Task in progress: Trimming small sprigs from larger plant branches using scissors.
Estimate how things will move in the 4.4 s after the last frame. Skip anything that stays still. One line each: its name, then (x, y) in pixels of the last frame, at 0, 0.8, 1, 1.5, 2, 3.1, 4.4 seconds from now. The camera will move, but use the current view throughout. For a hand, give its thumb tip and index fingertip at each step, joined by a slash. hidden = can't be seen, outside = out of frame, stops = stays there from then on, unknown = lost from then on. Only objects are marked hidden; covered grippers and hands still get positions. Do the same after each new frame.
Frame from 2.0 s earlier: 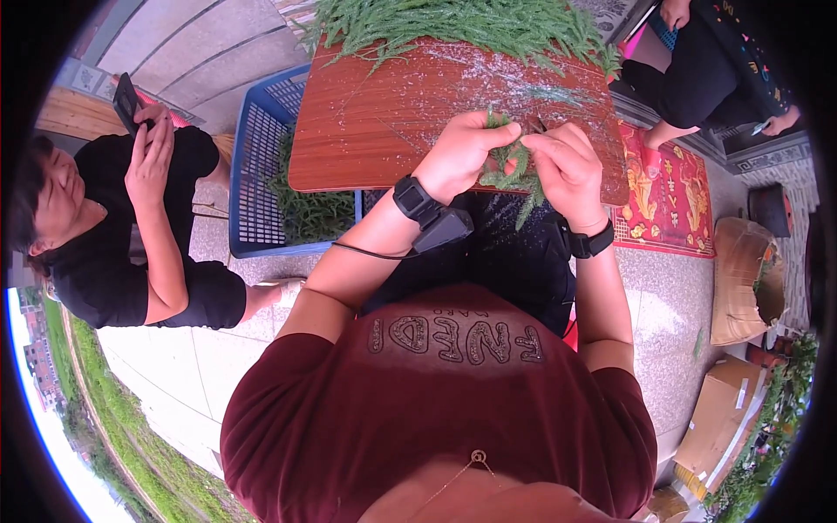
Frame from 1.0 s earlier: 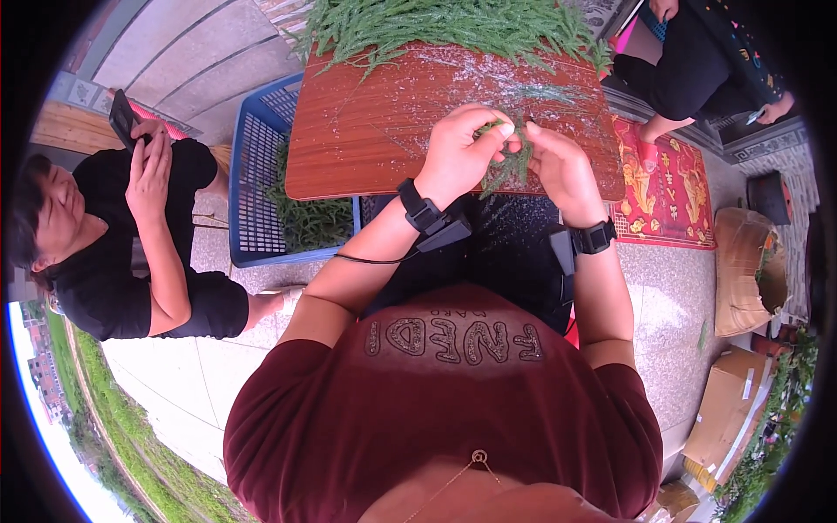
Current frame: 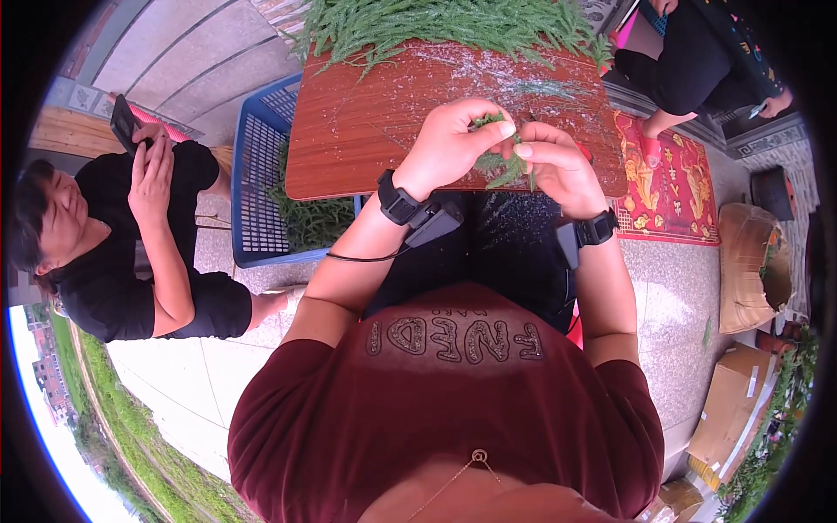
green plant sprig: (505, 154) (517, 140) (510, 157) (503, 162) (501, 155) (533, 156) (486, 104)
red-handled scissors: (583, 152) (583, 152) (583, 152) (583, 152) (583, 152) hidden (547, 142)
left hand: (509, 127)/(508, 130) (509, 124)/(513, 123) (501, 114)/(508, 120) (510, 130)/(511, 139) (502, 116)/(506, 119) (504, 121)/(521, 125) (468, 97)/(488, 98)
right hand: (523, 143)/(519, 146) (532, 128)/(524, 122) (537, 132)/(528, 123) (528, 151)/(511, 153) (513, 138)/(516, 136) (546, 129)/(537, 126) (562, 133)/(569, 122)

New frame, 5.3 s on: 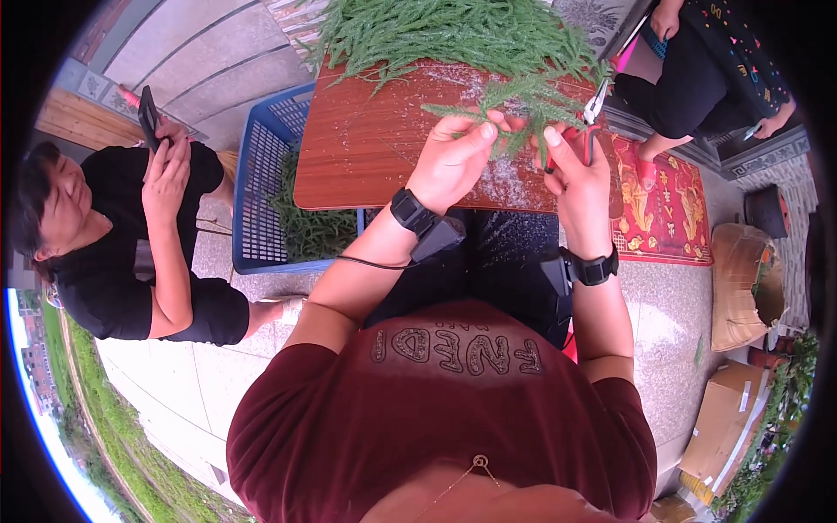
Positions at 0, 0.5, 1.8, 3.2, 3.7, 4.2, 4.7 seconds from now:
green plant sprig: (521, 105) (509, 109) (488, 99) (485, 107) (484, 131) (519, 126) (515, 116)
red-handled scissors: (587, 126) (597, 129) (528, 157) (557, 144) (545, 141) (570, 136) (570, 136)
left hand: (485, 128)/(495, 122) (476, 125)/(494, 127) (454, 106)/(475, 104) (453, 103)/(471, 106) (472, 113)/(479, 111) (481, 114)/(498, 115) (474, 109)/(497, 112)
right hand: (556, 143)/(557, 136) (560, 140)/(559, 132) (513, 175)/(508, 170) (539, 150)/(538, 155) (531, 152)/(547, 122) (548, 129)/(531, 132) (554, 125)/(538, 128)

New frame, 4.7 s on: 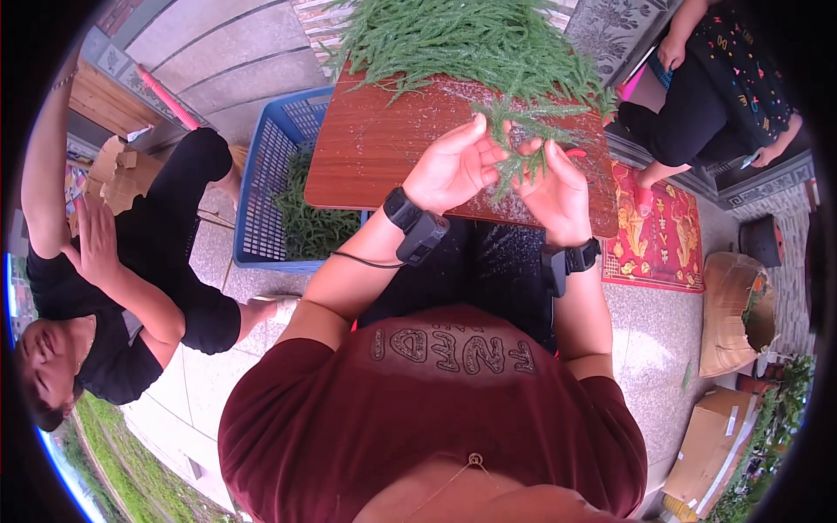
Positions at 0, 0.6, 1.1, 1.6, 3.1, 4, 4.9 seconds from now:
green plant sprig: (519, 133) (319, 104) hidden hidden hidden hidden hidden
green plant sprig: hidden hidden hidden (502, 148) (501, 145) (521, 168) (516, 168)
left hand: (482, 125)/(502, 128) (298, 117)/(313, 108) (310, 123)/(324, 112) (472, 120)/(482, 124) (474, 120)/(475, 103) (514, 160)/(510, 150) (510, 148)/(518, 146)
right hand: (554, 143)/(540, 146) (481, 113)/(474, 107) (440, 48)/(440, 40) (481, 187)/(466, 179) (542, 149)/(528, 135) (552, 144)/(534, 136) (541, 154)/(523, 162)

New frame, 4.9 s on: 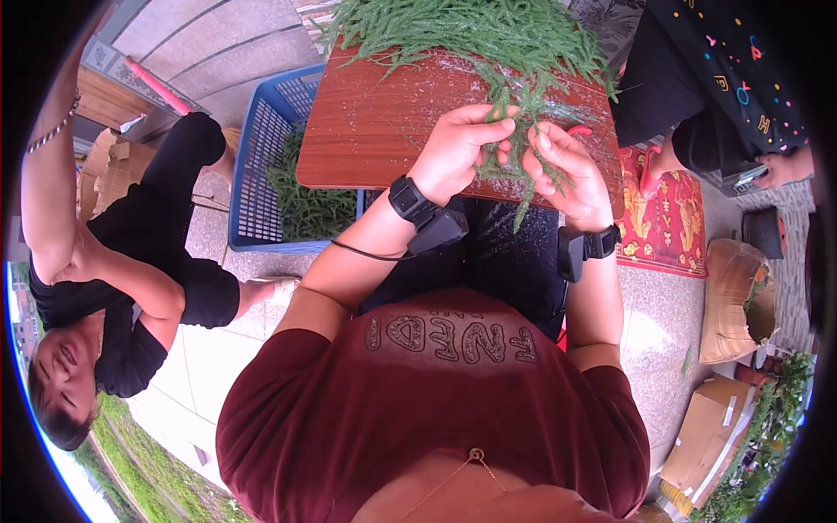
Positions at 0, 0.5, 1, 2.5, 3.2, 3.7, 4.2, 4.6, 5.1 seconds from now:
green plant sprig: (519, 144) (522, 139) (522, 133) (518, 147) (512, 144) (517, 139) (514, 137) (513, 150) (502, 158)
left hand: (513, 122)/(521, 120) (505, 113)/(515, 109) (521, 129)/(522, 125) (510, 124)/(517, 118) (508, 124)/(512, 124) (506, 117)/(509, 120) (504, 118)/(509, 125) (510, 121)/(514, 130) (509, 133)/(511, 139)
right hand: (546, 129)/(527, 137) (557, 116)/(537, 120) (540, 122)/(528, 117) (538, 129)/(521, 137) (518, 132)/(512, 125) (527, 129)/(524, 120) (521, 136)/(518, 124) (529, 144)/(522, 133) (513, 154)/(521, 158)

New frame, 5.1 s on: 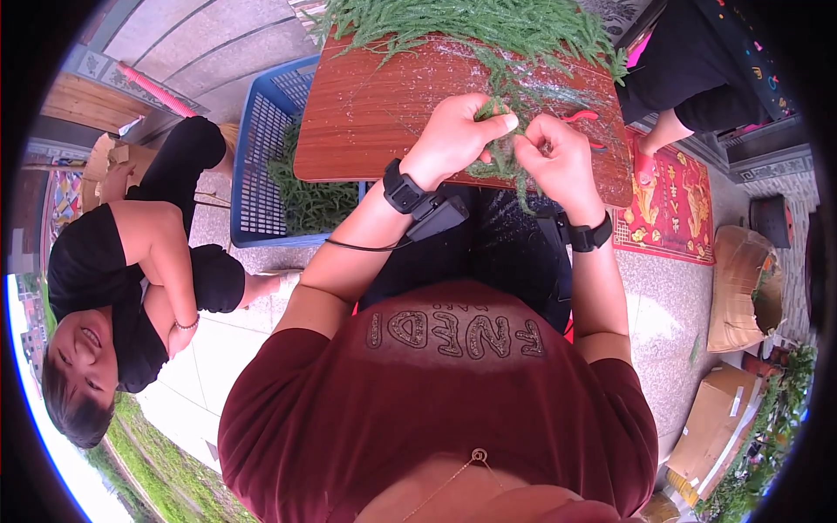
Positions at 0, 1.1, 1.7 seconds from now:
green plant sprig: (505, 146) (516, 133) (520, 150)
left hand: (512, 120)/(514, 126) (508, 103)/(515, 110) (518, 118)/(522, 124)
right hand: (517, 142)/(525, 145) (530, 122)/(535, 114) (550, 131)/(532, 126)

